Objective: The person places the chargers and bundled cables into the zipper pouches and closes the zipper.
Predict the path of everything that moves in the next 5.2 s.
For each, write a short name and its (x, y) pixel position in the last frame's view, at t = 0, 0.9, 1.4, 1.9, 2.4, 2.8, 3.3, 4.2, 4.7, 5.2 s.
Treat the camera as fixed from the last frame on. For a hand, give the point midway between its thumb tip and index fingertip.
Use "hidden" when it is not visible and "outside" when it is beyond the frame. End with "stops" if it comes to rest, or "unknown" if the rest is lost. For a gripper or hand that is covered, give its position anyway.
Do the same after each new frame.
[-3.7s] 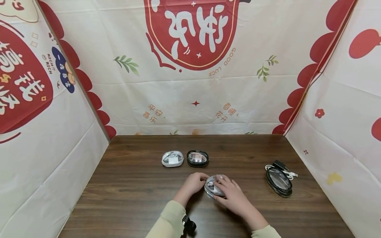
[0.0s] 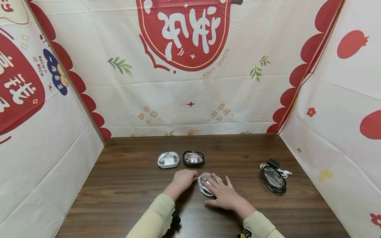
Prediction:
white-rimmed clear zipper pouch: (208, 184) (208, 185) (206, 187) (202, 188) (201, 187) (201, 188) (201, 188) (197, 184) stops
left hand: (202, 179) (203, 187) (200, 186) (198, 181) (195, 181) (194, 185) (195, 191) (195, 179) (193, 179) (191, 183)
right hand: (209, 191) (208, 191) (209, 192) (204, 195) (203, 195) (202, 195) (202, 195) (201, 193) stops

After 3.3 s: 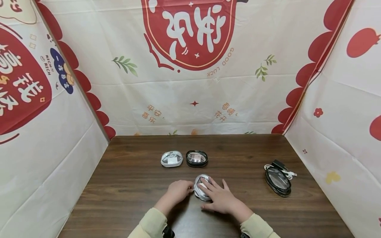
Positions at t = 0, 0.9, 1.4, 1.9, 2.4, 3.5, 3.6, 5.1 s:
left hand: (198, 191) (198, 178) (196, 179) (194, 183) (194, 186) (201, 182) (201, 182) (197, 192)

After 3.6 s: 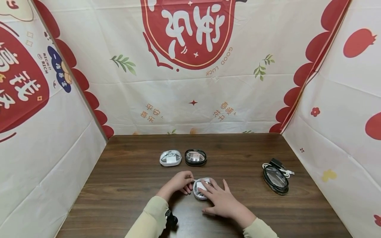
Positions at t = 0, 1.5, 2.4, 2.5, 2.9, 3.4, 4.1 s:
left hand: (200, 181) (196, 191) (200, 180) (199, 180) (198, 183) (198, 190) (197, 184)

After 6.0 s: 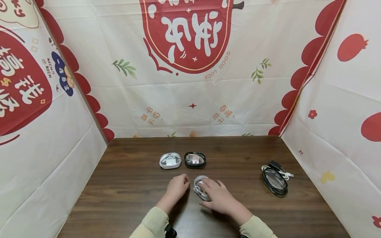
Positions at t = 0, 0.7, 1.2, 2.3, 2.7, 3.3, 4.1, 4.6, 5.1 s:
white-rimmed clear zipper pouch: (204, 188) (206, 188) (206, 184) (216, 178) (220, 170) (220, 162) stops
left hand: (195, 183) (209, 200) (208, 194) (212, 175) (216, 170) (220, 168) (225, 171) (231, 174) (236, 180)
right hand: (206, 192) (218, 179) (220, 179) (228, 179) (232, 172) (232, 165) (239, 165) (266, 170) (279, 173)

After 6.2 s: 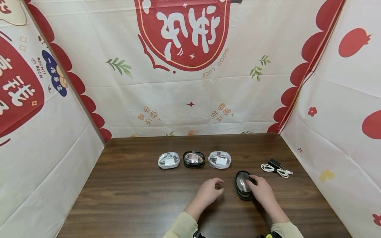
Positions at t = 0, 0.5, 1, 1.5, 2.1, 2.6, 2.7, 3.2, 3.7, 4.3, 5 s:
black-rimmed clear zipper pouch: (244, 184) (226, 186) (219, 185) (216, 184) (218, 183) (218, 185) (218, 185) (219, 185) stops
left hand: (230, 186) (230, 188) (222, 187) (220, 184) (214, 181) (214, 185) (212, 183) (212, 179) (213, 184) (217, 186) (218, 186)
right hand: (254, 179) (242, 182) (234, 184) (230, 186) (226, 183) (226, 186) (226, 186) (228, 184) (230, 179) (232, 176) (247, 176)

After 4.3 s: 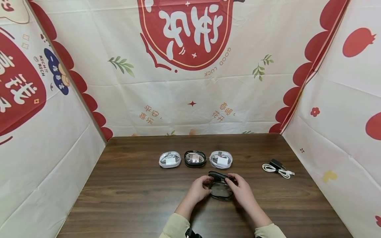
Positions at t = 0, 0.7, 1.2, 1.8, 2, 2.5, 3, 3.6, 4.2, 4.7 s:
bundled white cable: (277, 171) (277, 171) (277, 171) (277, 171) (277, 171) (275, 173) (271, 176) (258, 179) (238, 188) (226, 188)
right hand: (233, 176) (249, 176) (278, 173) (290, 172) (289, 172) (288, 179) (285, 181) (269, 182) (249, 188) (237, 187)

